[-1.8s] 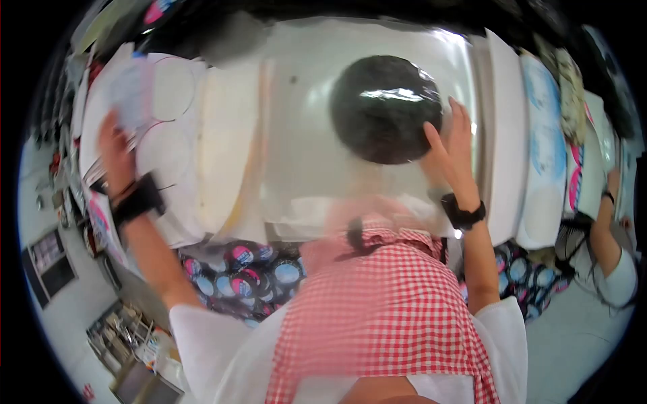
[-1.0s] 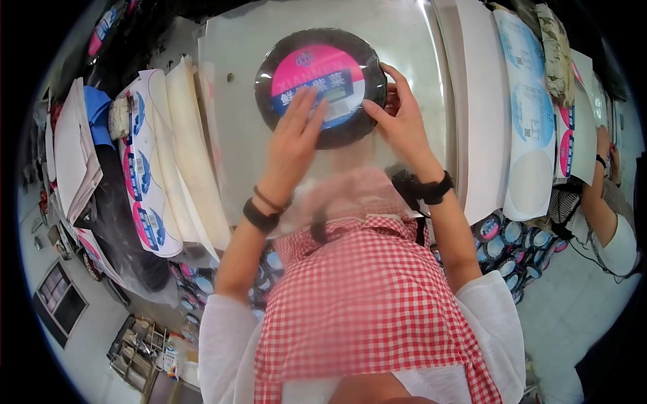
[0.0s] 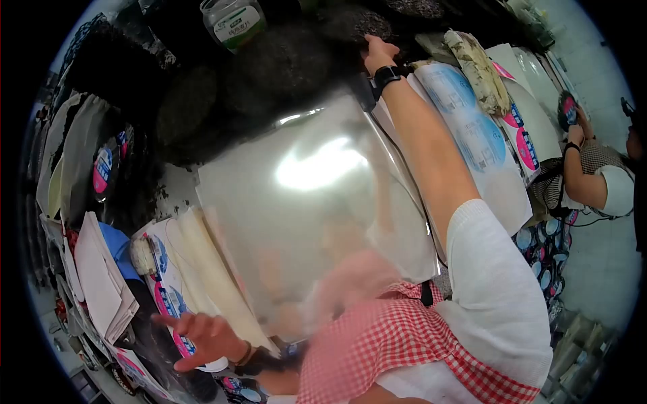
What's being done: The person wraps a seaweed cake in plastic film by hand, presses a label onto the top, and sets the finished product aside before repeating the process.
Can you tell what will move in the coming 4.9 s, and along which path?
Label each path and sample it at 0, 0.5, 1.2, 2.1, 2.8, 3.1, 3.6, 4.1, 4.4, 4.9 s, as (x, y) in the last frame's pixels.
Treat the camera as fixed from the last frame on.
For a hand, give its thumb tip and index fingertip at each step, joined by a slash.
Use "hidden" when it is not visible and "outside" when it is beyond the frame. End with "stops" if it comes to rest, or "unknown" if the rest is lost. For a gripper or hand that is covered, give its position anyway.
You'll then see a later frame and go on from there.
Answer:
round dark seaweed cake: (359, 25) (432, 98) (292, 272) (323, 251) (319, 227) (318, 231) (319, 222) stops
clear plastic film sheet: (313, 207) (313, 207) (313, 207) (313, 207) (313, 207) (313, 207) (320, 224) (323, 231) (326, 225) (316, 210)
left hand: (182, 373)/(152, 312) (375, 200)/(345, 169) (266, 299)/(249, 274) (296, 275)/(267, 242) (283, 232)/(270, 218) (297, 291)/(282, 270) (314, 316)/(309, 309) (342, 267)/(318, 261) (329, 241)/(305, 226) (333, 241)/(316, 224)
right hand: (368, 32)/(387, 45) (438, 136)/(441, 121) (366, 157)/(355, 132) (353, 227)/(348, 198) (335, 233)/(325, 212) (334, 253)/(319, 235) (331, 256)/(319, 238) (348, 258)/(353, 250) (362, 266)/(364, 243) (331, 240)/(330, 217)

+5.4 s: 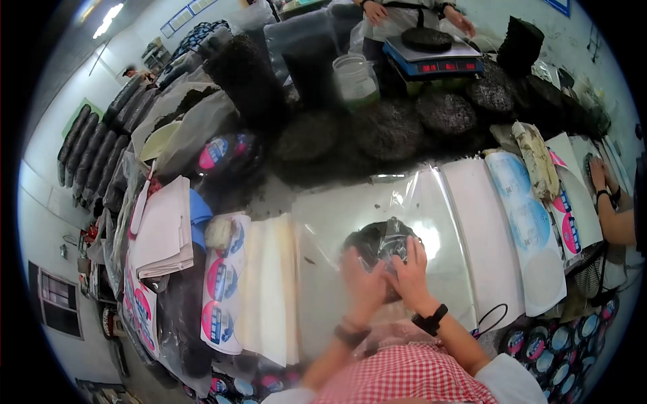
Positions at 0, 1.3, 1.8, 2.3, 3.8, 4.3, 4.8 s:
round light blue label: (529, 222) (529, 222) (529, 222) (529, 222) (544, 209) (401, 239) (383, 257)
left hand: (379, 272)/(378, 257) (378, 263)/(375, 249) (384, 247)/(387, 230) (392, 253)/(399, 241) (394, 251)/(389, 230) (392, 257)/(384, 241) (395, 269)/(380, 248)
right hand: (389, 268)/(397, 250) (380, 253)/(384, 229) (396, 262)/(402, 230) (476, 240)/(476, 232) (557, 215)/(560, 214) (427, 268)/(414, 251) (400, 268)/(391, 246)

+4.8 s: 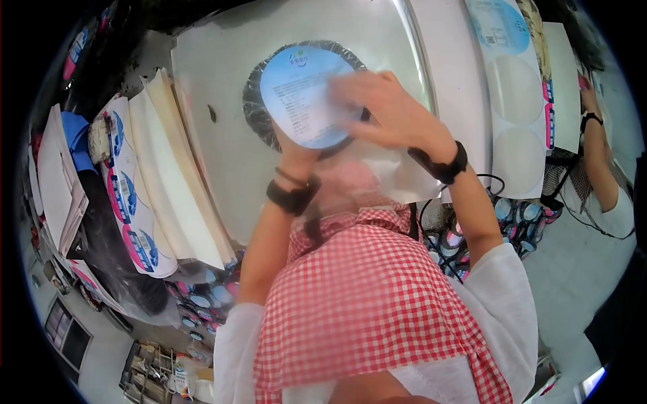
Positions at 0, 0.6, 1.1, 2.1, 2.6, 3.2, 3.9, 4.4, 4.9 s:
round dark seaweed cake: (305, 99) (305, 99) (305, 98) (323, 89) (324, 92) (314, 83) (303, 83) outside hidden
clear plastic film sheet: (305, 99) (305, 99) (305, 98) (323, 89) (324, 92) (314, 83) (303, 83) outside hidden
round light blue label: (310, 97) (310, 99) (301, 100) hidden hidden hidden hidden outside hidden
round pink and blue label: (141, 246) (141, 246) (141, 246) (141, 246) (139, 245) (91, 216) (295, 80) hidden hidden
left hand: (331, 112)/(305, 82) (243, 108)/(230, 80) (259, 123)/(230, 109) (157, 248)/(146, 250) (149, 248)/(146, 248) (151, 237)/(144, 228) (304, 93)/(303, 59) (132, 329)/(91, 307) (162, 128)/(188, 93)
right hand: (342, 115)/(324, 79) (274, 103)/(268, 71) (327, 120)/(334, 75) (322, 151)/(297, 128) (319, 152)/(296, 128) (354, 94)/(370, 56) (354, 90)/(359, 54) (268, 4)/outside (308, 21)/(306, 15)

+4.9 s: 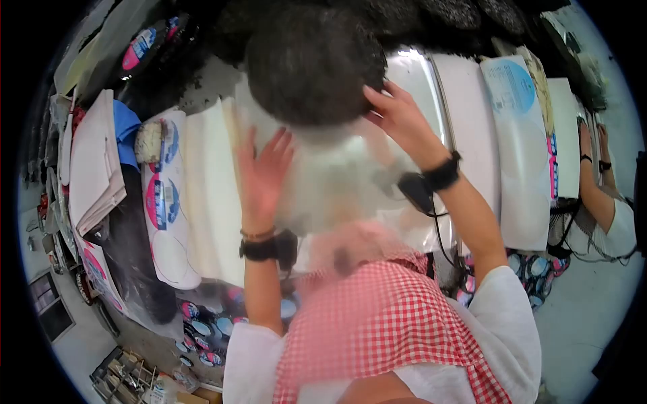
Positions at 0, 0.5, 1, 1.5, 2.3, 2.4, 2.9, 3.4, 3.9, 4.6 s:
round dark seaweed cake: (315, 65) (361, 159) (356, 160) (356, 160) (352, 151) (353, 152) (344, 149) (346, 150) stops
clear plastic film sheet: (344, 157) (344, 157) (346, 162) (351, 171) (349, 150) (351, 147) (354, 138) (348, 139) (350, 148) (348, 150)
left hand: (235, 149)/(256, 127) (327, 147)/(310, 135) (313, 252)/(307, 246) (329, 193)/(320, 190) (355, 171)/(347, 144) (359, 171)/(346, 144) (358, 165)/(350, 151) (357, 164)/(346, 150) (365, 160)/(343, 140) (362, 139)/(357, 114)
right hand: (367, 90)/(363, 83) (392, 150)/(407, 128) (355, 189)/(348, 168) (361, 200)/(357, 183) (357, 178)/(362, 149) (360, 174)/(365, 144) (364, 161)/(371, 136) (355, 160)/(364, 133) (355, 156)/(353, 134) (351, 152)/(352, 124)

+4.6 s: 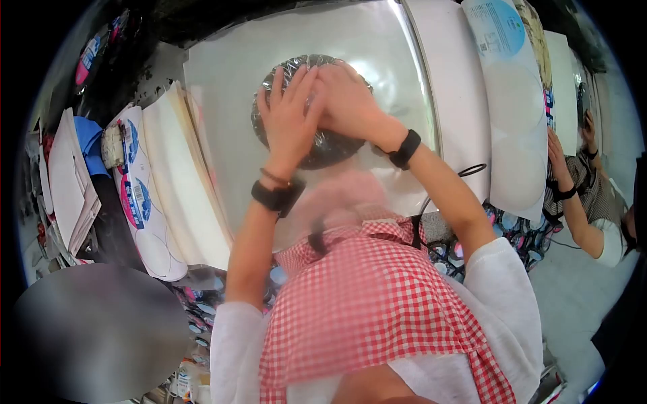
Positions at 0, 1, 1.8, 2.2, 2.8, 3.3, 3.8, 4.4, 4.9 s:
round dark seaweed cake: (312, 111) (312, 112) (312, 112) (312, 112) (312, 112) (312, 112) (312, 112) (312, 110) (322, 119)
clear plastic film sheet: (312, 111) (312, 112) (312, 112) (312, 112) (312, 112) (312, 112) (312, 112) (312, 110) (322, 119)
round light blue label: (495, 28) (501, 41) (500, 39) (499, 37) (320, 94) (304, 115) (301, 115) (304, 122) hidden
left hand: (320, 98)/(311, 71) (332, 105)/(331, 95) (333, 103)/(330, 95) (331, 103)/(330, 94) (326, 111)/(311, 88) (330, 124)/(311, 101) (258, 117)/(244, 93) (260, 137)/(241, 119) (151, 198)/(145, 197)
right hand: (312, 114)/(309, 83) (482, 51)/(487, 43) (484, 48)/(487, 45) (482, 45)/(489, 41) (365, 120)/(340, 98) (324, 115)/(309, 86) (283, 113)/(276, 85) (341, 121)/(366, 84) (296, 151)/(284, 113)

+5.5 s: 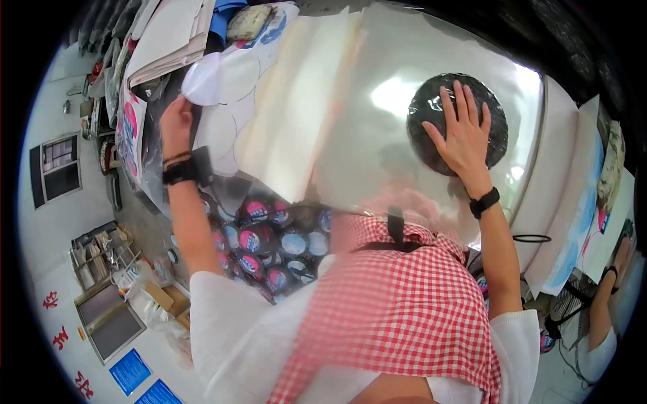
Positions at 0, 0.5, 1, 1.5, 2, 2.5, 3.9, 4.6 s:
round dark seaweed cake: (457, 124) (457, 124) (451, 123) (446, 119) (445, 119) (364, 83) hidden hidden
clear plastic film sheet: (457, 124) (457, 124) (451, 123) (446, 119) (445, 119) (364, 83) hidden hidden
round pink and blue label: (207, 80) (231, 86) (105, 113) (457, 110) (454, 116) (350, 67) hidden hidden
left hand: (175, 99)/(181, 95) (229, 89)/(221, 86) (136, 122)/(142, 107) (426, 124)/(448, 114) (442, 157)/(457, 144) (321, 95)/(325, 51) (429, 119)/(410, 90) (380, 198)/(383, 184)
right hand: (429, 123)/(445, 89) (429, 122)/(448, 89) (489, 149)/(504, 127) (477, 145)/(493, 123) (478, 145)/(492, 123) (508, 116)/(509, 83) (482, 148)/(502, 131) (451, 164)/(462, 137)

